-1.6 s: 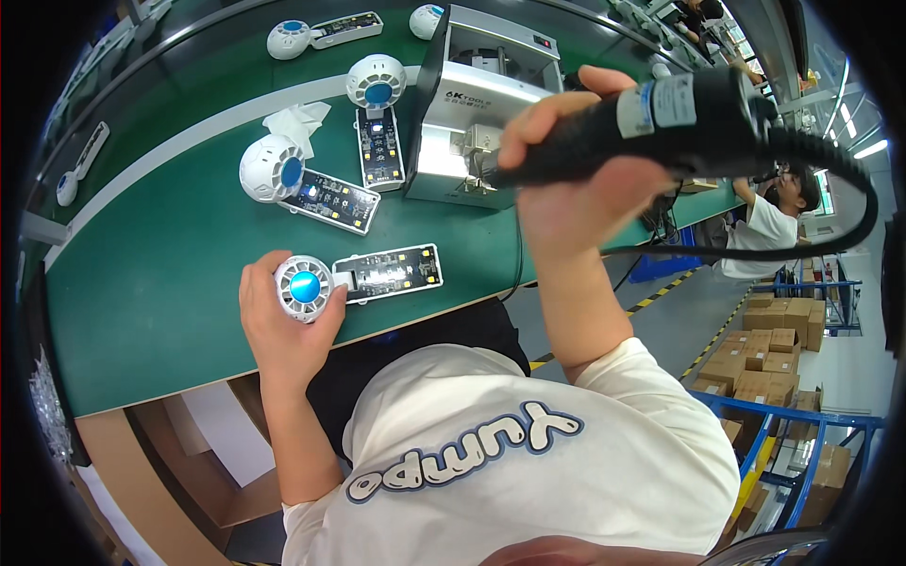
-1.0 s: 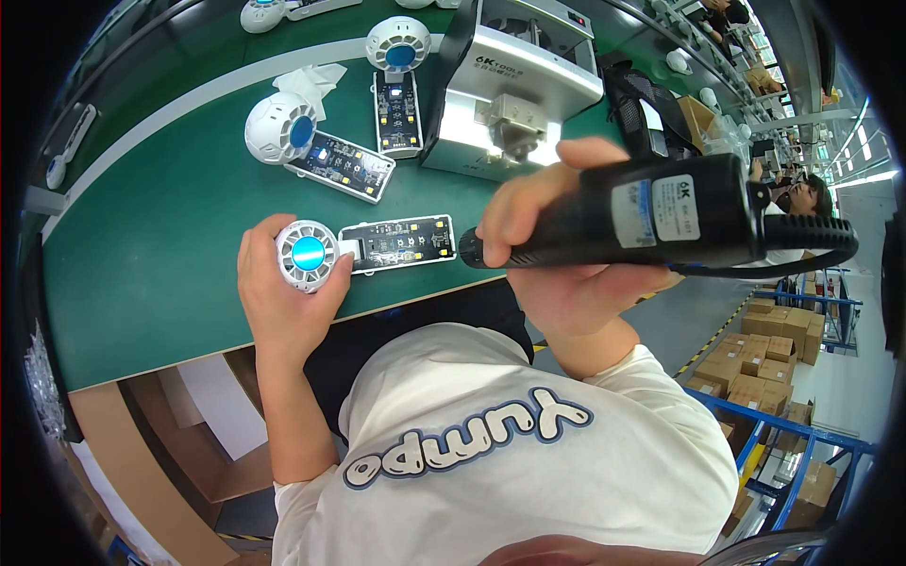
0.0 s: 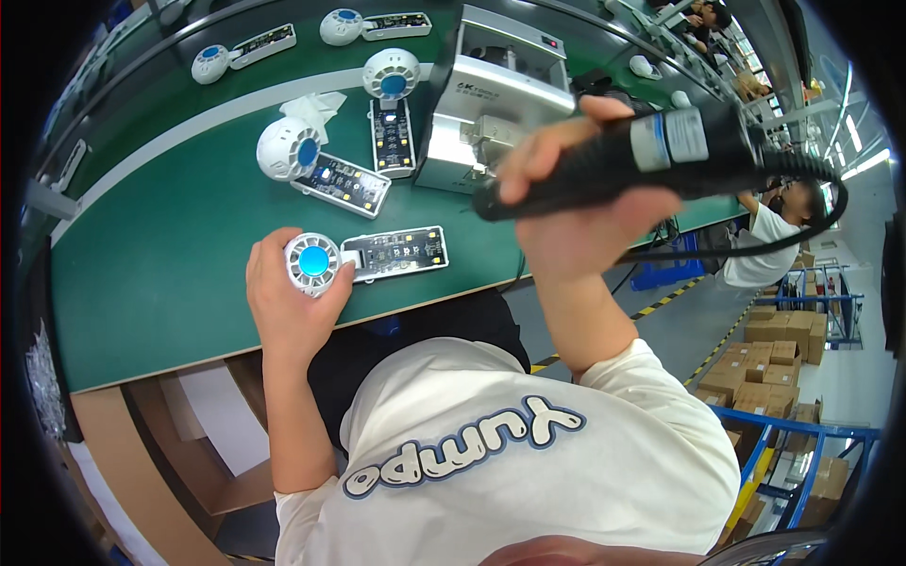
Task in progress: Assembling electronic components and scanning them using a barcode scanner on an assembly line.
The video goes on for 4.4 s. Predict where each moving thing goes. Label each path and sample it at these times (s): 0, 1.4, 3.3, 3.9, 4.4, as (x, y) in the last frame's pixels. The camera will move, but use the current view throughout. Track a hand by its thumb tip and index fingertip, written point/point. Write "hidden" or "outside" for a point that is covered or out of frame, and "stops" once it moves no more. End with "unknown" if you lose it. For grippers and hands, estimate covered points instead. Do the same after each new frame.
black electric screwdriver: (623, 161) (616, 99) (518, 184) (482, 182) (504, 191)
white handheld fan with exposed circuit board: (361, 258) (362, 259) (224, 88) (250, 72) (238, 65)
left hand: (342, 266)/(300, 237) (344, 265)/(304, 234) (234, 58)/(202, 72) (240, 53)/(210, 58) (230, 38)/(213, 37)
right hand: (679, 217)/(577, 88) (655, 146)/(588, 56) (480, 210)/(481, 156) (430, 210)/(451, 173) (441, 208)/(463, 167)

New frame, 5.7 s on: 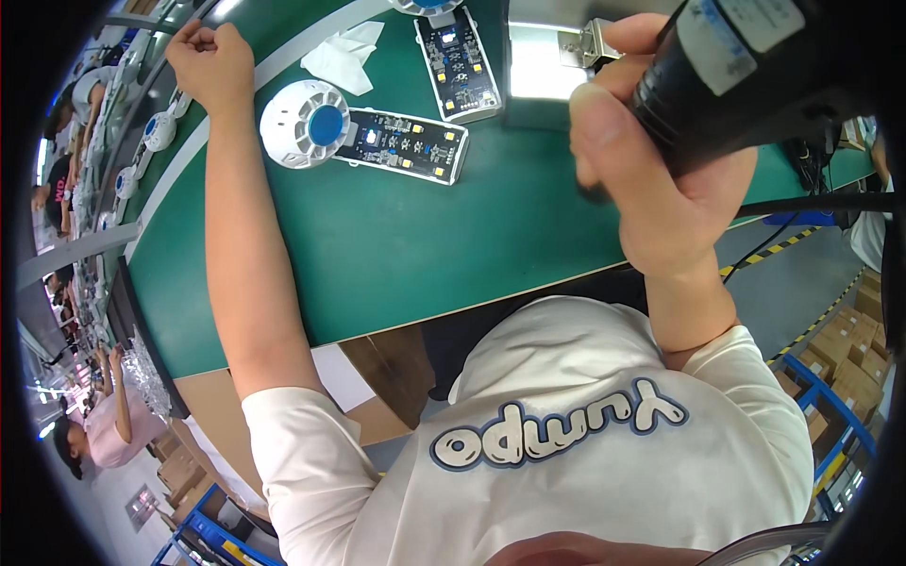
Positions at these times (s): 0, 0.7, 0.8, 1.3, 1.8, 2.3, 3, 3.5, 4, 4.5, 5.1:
black electric screwdriver: (715, 85) (670, 59) (666, 88) (673, 90) (684, 84) (682, 85) (675, 83) (675, 70) (674, 63) (677, 86) (679, 71)
left hand: (222, 26)/(198, 25) (249, 24)/(242, 18) (269, 24)/(263, 16) (278, 13)/(269, 11) (281, 8)/(272, 7) (283, 4)/outside (269, 15)/(264, 7) (257, 14)/(254, 1) (264, 14)/(251, 4) (261, 16)/(252, 7) (248, 26)/(229, 32)
right hand: (577, 102)/(606, 47) (564, 93)/(589, 20) (582, 109)/(602, 44) (608, 97)/(620, 46) (623, 81)/(624, 35) (632, 69)/(632, 25) (616, 65)/(614, 28) (616, 60)/(618, 24) (615, 60)/(615, 20) (627, 68)/(626, 31) (596, 104)/(614, 53)

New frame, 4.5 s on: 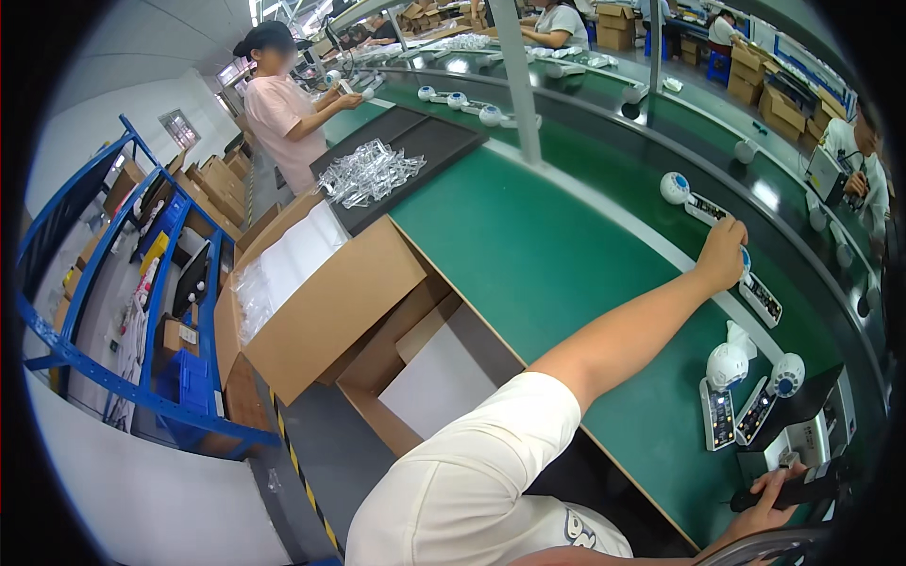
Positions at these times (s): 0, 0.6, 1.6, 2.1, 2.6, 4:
left hand: (735, 250)/(741, 242) (717, 230)/(709, 213) (706, 210)/(695, 196) (737, 246)/(742, 236) (736, 248)/(738, 233) (769, 158)/(791, 154)

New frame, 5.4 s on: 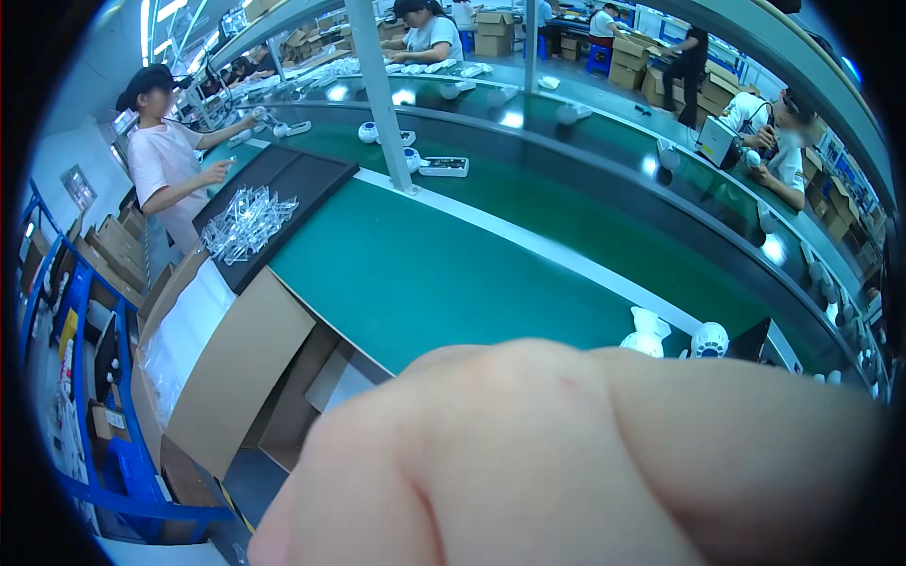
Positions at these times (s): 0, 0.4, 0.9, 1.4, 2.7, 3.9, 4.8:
black electric screwdriver: hidden hidden hidden (763, 439) (755, 441) (728, 427) (727, 434)
left hand: (409, 256)/(471, 330) (402, 230)/(460, 319) (425, 282)/(465, 364) (442, 282)/(465, 373) (287, 324)/(337, 407) (590, 273)/(569, 272) (591, 278)/(573, 279)
right hand: (718, 443)/(738, 428) (718, 444)/(738, 428) (719, 442)/(738, 428) (718, 440)/(738, 424) (717, 440)/(739, 425) (692, 441)/(715, 428) (691, 446)/(712, 437)

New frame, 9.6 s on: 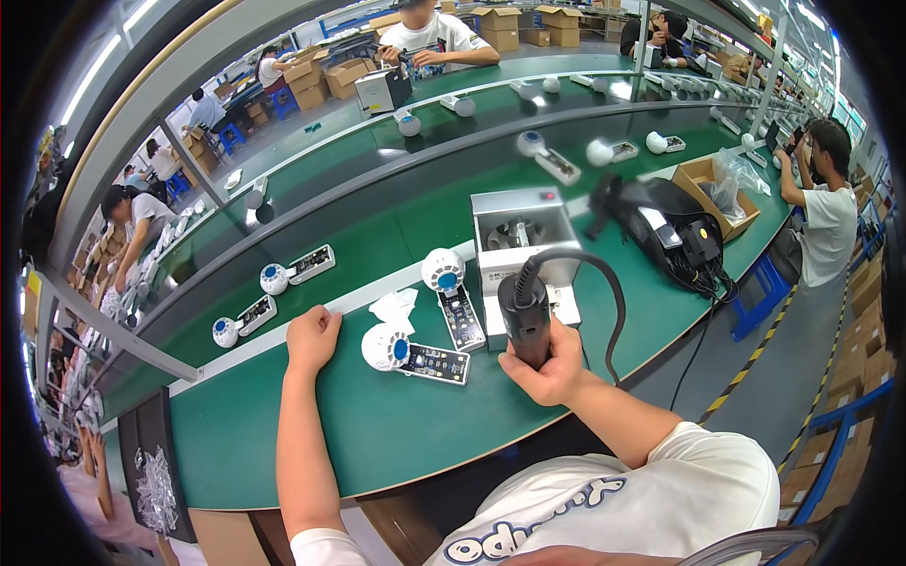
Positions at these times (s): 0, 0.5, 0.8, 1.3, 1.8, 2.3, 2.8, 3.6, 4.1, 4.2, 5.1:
black electric screwdriver: (525, 317) (527, 317) (534, 314) (528, 317) (518, 314) (513, 311) (520, 342) (510, 348) (562, 317) (553, 324) (616, 310)
white handheld fan with exposed circuit board: (546, 156) (546, 156) (546, 156) (546, 156) (546, 156) (546, 156) (546, 156) (413, 207) (398, 449) (387, 458) (456, 428)
left hand: (337, 316)/(325, 327) (338, 315)/(326, 326) (338, 316)/(327, 327) (339, 316)/(328, 328) (327, 306)/(320, 316) (321, 303)/(316, 317) (329, 300)/(320, 308) (317, 255)/(305, 240) (390, 413)/(356, 394) (390, 417)/(356, 396) (443, 431)/(406, 403)
right hand: (502, 361)/(514, 335) (502, 359)/(515, 336) (507, 359)/(516, 343) (503, 359)/(514, 334) (504, 354)/(516, 335) (499, 354)/(510, 332) (506, 372)/(515, 340) (507, 381)/(513, 337) (557, 354)/(532, 305) (557, 359)/(531, 301) (626, 354)/(595, 245)

